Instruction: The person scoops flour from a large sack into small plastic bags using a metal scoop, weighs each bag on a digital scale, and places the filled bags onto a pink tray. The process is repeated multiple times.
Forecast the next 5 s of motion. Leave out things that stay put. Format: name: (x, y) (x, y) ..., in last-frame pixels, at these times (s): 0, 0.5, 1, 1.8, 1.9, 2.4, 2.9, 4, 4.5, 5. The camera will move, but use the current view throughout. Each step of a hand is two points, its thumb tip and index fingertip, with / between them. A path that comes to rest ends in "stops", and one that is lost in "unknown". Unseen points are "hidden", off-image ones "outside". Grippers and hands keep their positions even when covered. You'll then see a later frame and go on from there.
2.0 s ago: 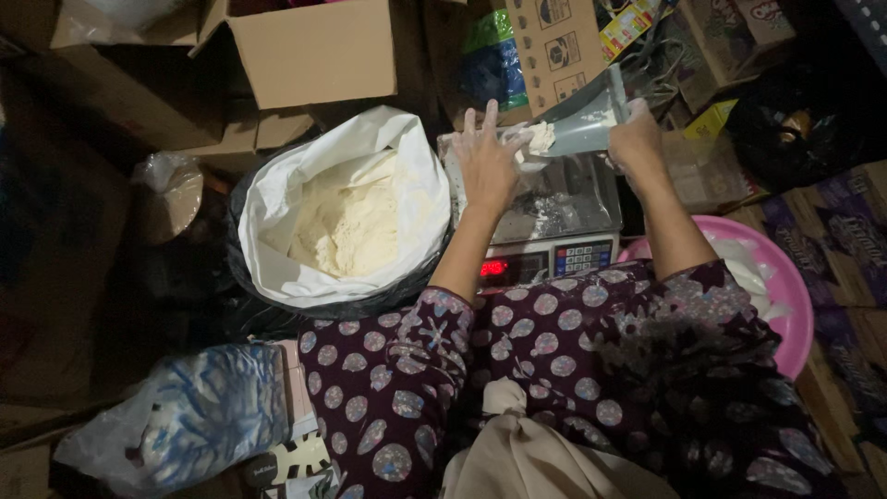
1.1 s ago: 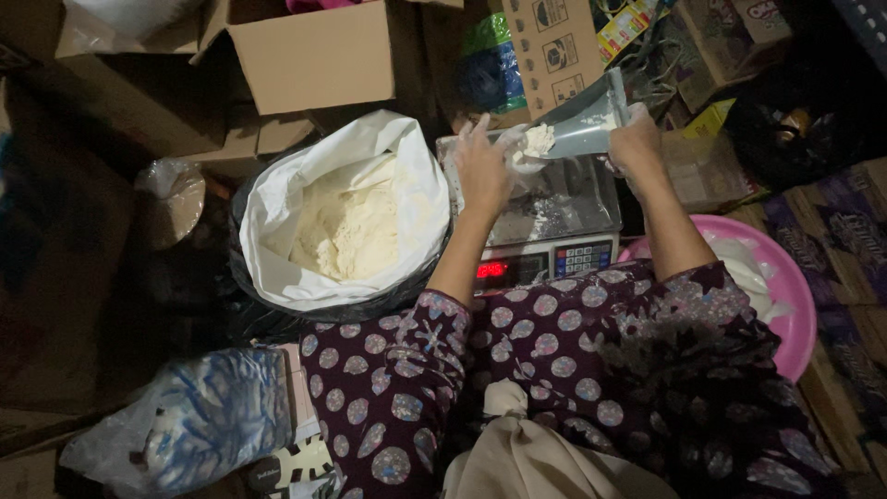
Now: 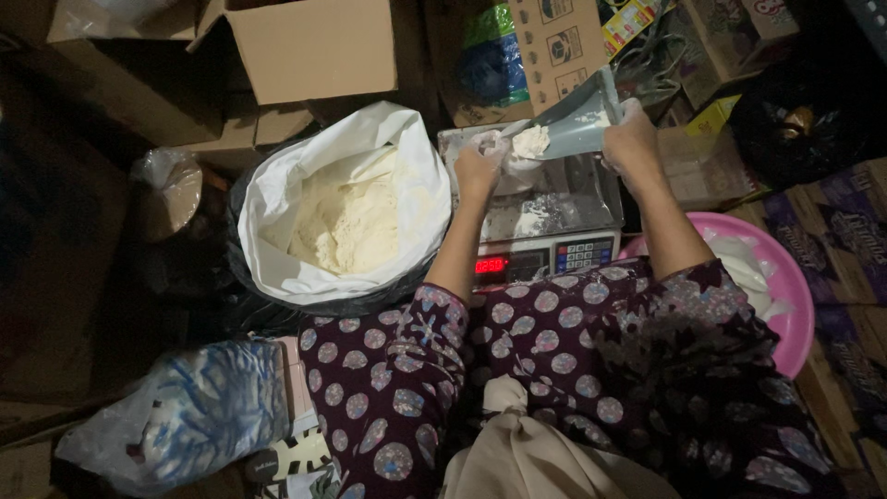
grey metal scoop: (574, 121) (571, 121) (581, 113) (418, 162) (407, 173) (357, 200) (373, 234) stops
left hand: (504, 141)/(492, 137) (507, 139)/(492, 136) (493, 129)/(488, 133) (349, 183)/(370, 183) (348, 194)/(364, 194) (369, 191)/(363, 190) (469, 156)/(471, 156) (504, 154)/(506, 155) (495, 150)/(490, 144) (495, 138)/(494, 132)
right hand: (609, 129)/(609, 116) (609, 131)/(610, 120) (617, 123)/(607, 115) (461, 157)/(469, 146) (440, 172)/(454, 165) (425, 166)/(430, 154) (550, 120)/(559, 106) (545, 161)/(543, 152) (541, 153)/(544, 148) (546, 135)/(553, 135)

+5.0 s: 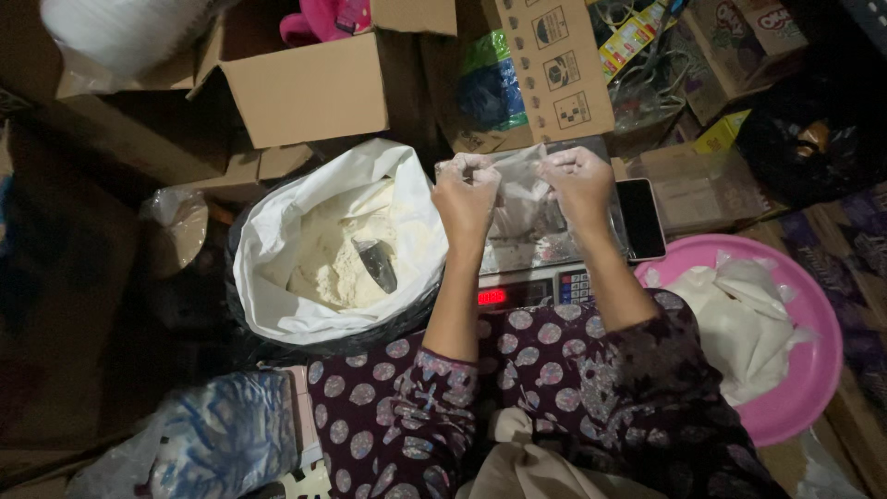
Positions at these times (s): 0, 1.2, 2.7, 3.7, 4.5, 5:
small plastic bag of flour: (520, 198) (516, 203) (514, 225) (515, 220) (504, 225) (504, 228)
left hand: (489, 171)/(488, 165) (521, 180)/(511, 176) (513, 199)/(522, 204) (491, 220)/(489, 217) (489, 220)/(491, 201) (500, 226)/(496, 209)
right hand: (542, 163)/(548, 163) (520, 211)/(527, 192) (546, 184)/(551, 199) (518, 217)/(514, 205) (514, 203)/(510, 197) (514, 202)/(509, 196)

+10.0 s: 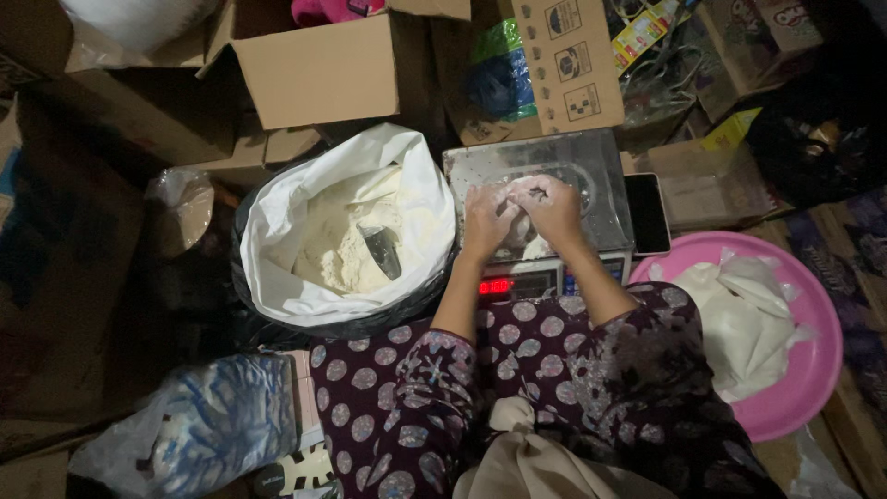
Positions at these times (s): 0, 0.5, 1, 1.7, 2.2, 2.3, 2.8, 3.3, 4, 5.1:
small plastic bag of flour: (516, 223) (518, 220) (518, 221) (518, 216) (514, 218) (514, 218) (512, 215) (505, 213) (497, 198) (495, 226)
left hand: (515, 208)/(513, 190) (513, 204)/(510, 187) (513, 203)/(504, 183) (513, 207)/(505, 189) (508, 214)/(502, 194) (510, 212)/(503, 191) (509, 210)/(504, 189) (512, 217)/(497, 190) (505, 228)/(495, 212) (504, 235)/(495, 222)
right hand: (515, 195)/(520, 188) (517, 191)/(518, 189) (518, 190)/(517, 188) (514, 197)/(520, 180) (509, 210)/(516, 192) (510, 206)/(517, 190) (513, 201)/(518, 190) (515, 192)/(514, 191) (484, 203)/(509, 158) (485, 196)/(493, 192)

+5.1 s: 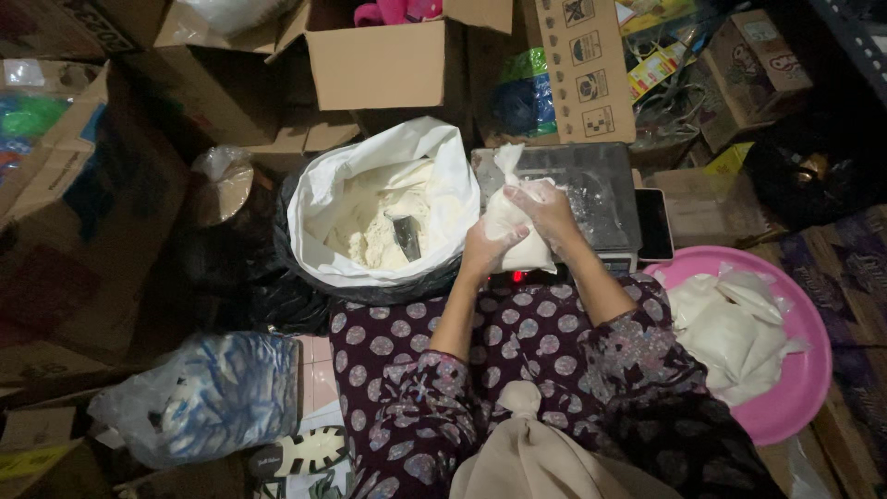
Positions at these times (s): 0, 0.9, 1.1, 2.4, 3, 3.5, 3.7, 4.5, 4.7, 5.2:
small plastic bag of flour: (516, 222) (528, 222) (532, 221) (520, 232) (561, 225) (694, 266) (738, 297) (764, 381) (768, 379) (769, 350)
left hand: (524, 230)/(516, 219) (532, 236)/(522, 223) (530, 223)/(518, 218) (507, 199)/(508, 211) (572, 232)/(566, 217) (694, 270)/(690, 259) (730, 294)/(724, 287) (751, 372)/(743, 354) (750, 373)/(742, 359) (731, 334)/(734, 325)
right hand: (511, 192)/(517, 191) (526, 176)/(521, 185) (526, 181)/(521, 181) (540, 213)/(532, 216) (584, 214)/(575, 215) (725, 264)/(709, 260) (752, 297)/(747, 289) (774, 375)/(784, 371) (777, 373)/(782, 365) (804, 367)/(818, 368)

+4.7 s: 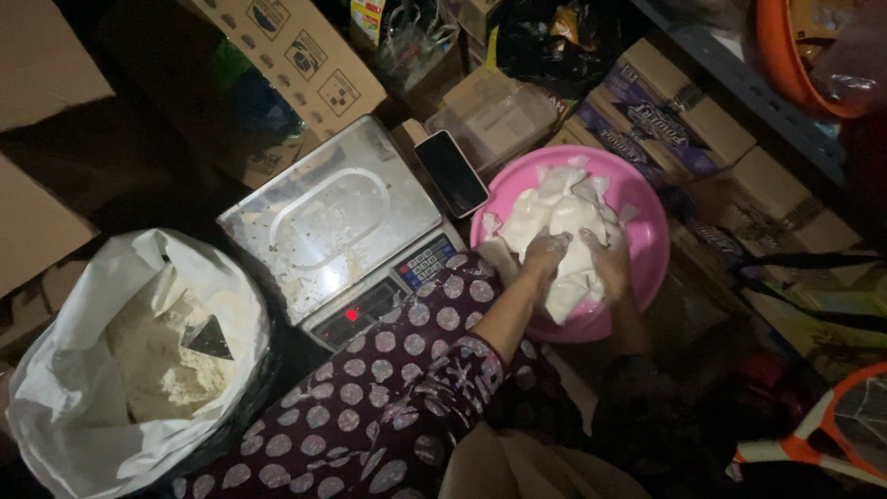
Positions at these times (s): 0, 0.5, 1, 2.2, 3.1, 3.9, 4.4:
grey metal scoop: (208, 338) (208, 338) (208, 338) (208, 338) (218, 312) (191, 329) (192, 321)
small plastic bag of flour: (577, 241) (560, 218) stops
left hand: (571, 237)/(564, 227) (532, 222)/(533, 212) (363, 230)/(352, 221) (271, 272)/(282, 284) (220, 290)/(232, 289) (199, 291)/(198, 289) (195, 298)/(199, 299)
right hand: (582, 230)/(583, 220) (598, 210)/(609, 203) (452, 208)/(451, 200) (284, 278)/(281, 249) (213, 292)/(213, 280) (193, 264)/(206, 258) (189, 282)/(194, 275)

